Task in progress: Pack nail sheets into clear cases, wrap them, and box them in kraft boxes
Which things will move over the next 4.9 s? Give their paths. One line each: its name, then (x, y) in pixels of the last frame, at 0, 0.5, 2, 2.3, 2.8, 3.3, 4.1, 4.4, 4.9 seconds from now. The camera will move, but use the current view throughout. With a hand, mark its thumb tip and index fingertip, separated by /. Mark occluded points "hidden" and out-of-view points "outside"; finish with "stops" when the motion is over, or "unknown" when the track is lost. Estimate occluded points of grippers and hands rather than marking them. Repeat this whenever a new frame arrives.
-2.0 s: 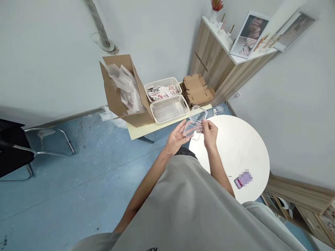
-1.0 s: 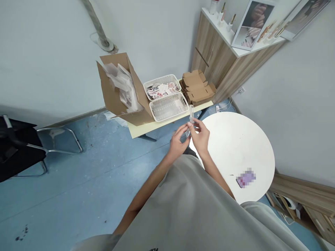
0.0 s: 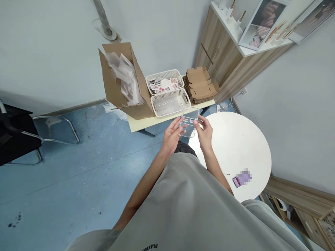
clear plastic hinged case: (189, 124) (186, 123) (204, 134) (204, 142) (202, 141) (201, 138) (199, 134) stops
left hand: (183, 127)/(181, 116) (190, 130)/(185, 117) (201, 132)/(203, 130) (200, 141)/(204, 138) (198, 137)/(201, 133) (178, 100)/(178, 98) (167, 94)/(168, 94) stops
right hand: (195, 120)/(196, 116) (186, 122)/(187, 118) (203, 136)/(204, 136) (203, 145)/(204, 145) (203, 146)/(204, 146) (191, 101)/(191, 103) (170, 89)/(172, 90) (172, 88)/(173, 90) (175, 91)/(175, 90)

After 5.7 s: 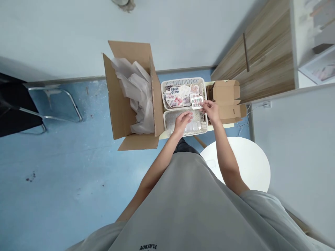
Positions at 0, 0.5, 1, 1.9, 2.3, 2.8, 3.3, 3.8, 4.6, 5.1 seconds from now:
white card of press-on nails: (197, 102) (212, 125) (212, 155) (221, 194) (221, 192) (216, 183) (225, 196) (221, 195) (216, 199) (221, 190)
left hand: (192, 113)/(191, 112) (208, 129)/(205, 128) (207, 158)/(206, 153) (218, 201)/(213, 183) (221, 204)/(217, 189) (209, 192)/(207, 177) (221, 210)/(216, 194) (210, 202)/(210, 187) (221, 214)/(220, 206) (223, 202)/(225, 195)
right hand: (199, 100)/(200, 103) (215, 130)/(214, 126) (217, 161)/(216, 148) (229, 211)/(226, 194) (223, 207)/(221, 190) (225, 193)/(221, 177) (222, 211)/(218, 186) (225, 205)/(216, 186) (218, 199)/(212, 177) (220, 190)/(215, 174)

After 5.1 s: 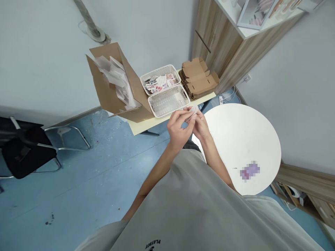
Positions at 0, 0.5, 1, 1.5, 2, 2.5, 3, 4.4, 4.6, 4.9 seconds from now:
clear plastic hinged case: hidden (205, 138) (205, 138) (205, 137) (204, 138) (204, 139) (204, 140) (213, 125) stops
white card of press-on nails: (192, 113) (196, 139) (199, 142) (199, 140) (205, 147) (200, 143) (201, 143) (213, 125) stops
left hand: (193, 116)/(194, 113) (197, 134)/(196, 133) (197, 139)/(199, 138) (197, 136)/(200, 134) (197, 137)/(200, 135) (200, 141)/(200, 139) (200, 139)/(202, 136) (200, 126)/(196, 120) (198, 121)/(194, 114) (185, 104)/(180, 94)
right hand: (191, 113)/(189, 110) (198, 139)/(200, 141) (201, 143)/(201, 145) (201, 143)/(201, 143) (208, 148)/(208, 150) (203, 144)/(204, 145) (208, 141)/(208, 140) (213, 125)/(214, 124) (215, 124)/(216, 124) (205, 102)/(210, 102)

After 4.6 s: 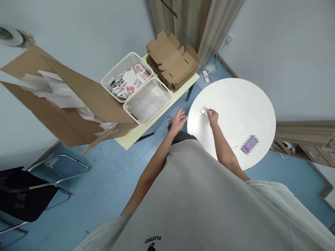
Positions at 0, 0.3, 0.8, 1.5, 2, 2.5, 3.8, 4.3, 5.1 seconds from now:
white foam wrapping sheet: hidden hidden (52, 108) (63, 108) (122, 100) (189, 121) (246, 151) (230, 135) (228, 121)
left hand: (189, 116)/(182, 107) (167, 107)/(157, 94) (102, 120)/(99, 113) (97, 120)/(97, 111) (121, 98)/(135, 88) (190, 119)/(188, 111) (245, 150)/(238, 147) (225, 137)/(215, 138) (206, 126)/(204, 126)
right hand: (207, 111)/(208, 109) (190, 92)/(195, 88) (66, 116)/(54, 101) (56, 104)/(62, 101) (160, 98)/(161, 93) (215, 144)/(212, 141) (257, 154)/(251, 154) (237, 139)/(235, 139) (222, 141)/(219, 141)

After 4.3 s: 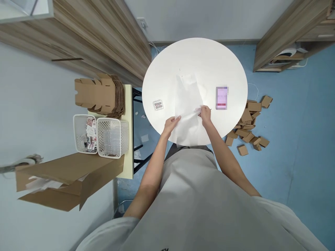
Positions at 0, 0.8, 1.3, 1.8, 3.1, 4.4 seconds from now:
white foam wrapping sheet: (188, 108) (184, 95) (178, 92) (180, 94) (174, 95) (177, 96)
left hand: (181, 116)/(177, 123) (170, 116)/(170, 117) (168, 116)/(167, 113) (163, 113)/(160, 105) (168, 126)/(170, 126) (173, 126)/(171, 131)
right hand: (202, 105)/(200, 106) (193, 117)/(193, 119) (188, 121)/(191, 122) (189, 130)/(189, 131) (169, 131)/(169, 131) (176, 127)/(180, 129)

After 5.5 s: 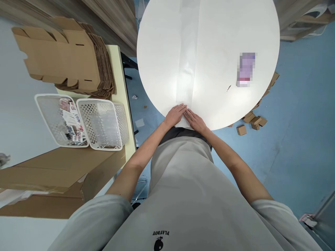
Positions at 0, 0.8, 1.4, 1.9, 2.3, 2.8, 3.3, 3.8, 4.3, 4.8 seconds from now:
white foam wrapping sheet: (187, 61) (186, 56) (183, 56) (173, 65) (177, 63) (176, 61) (184, 76) (188, 76) (188, 83) (187, 89)
left hand: (182, 113)/(188, 109) (179, 105)/(178, 111) (183, 109)/(187, 97) (185, 114)/(185, 105) (182, 102)/(180, 104) (182, 98)/(184, 92) (182, 117)/(185, 108) (181, 96)/(181, 96) (183, 114)/(187, 102) (181, 117)/(186, 111)
right hand: (192, 121)/(183, 113) (189, 104)/(190, 104) (188, 104)/(183, 99) (188, 113)/(185, 104) (184, 104)/(186, 100) (185, 100)/(181, 94) (186, 116)/(186, 108) (186, 95)/(188, 93) (187, 113)/(185, 103) (188, 118)/(186, 110)

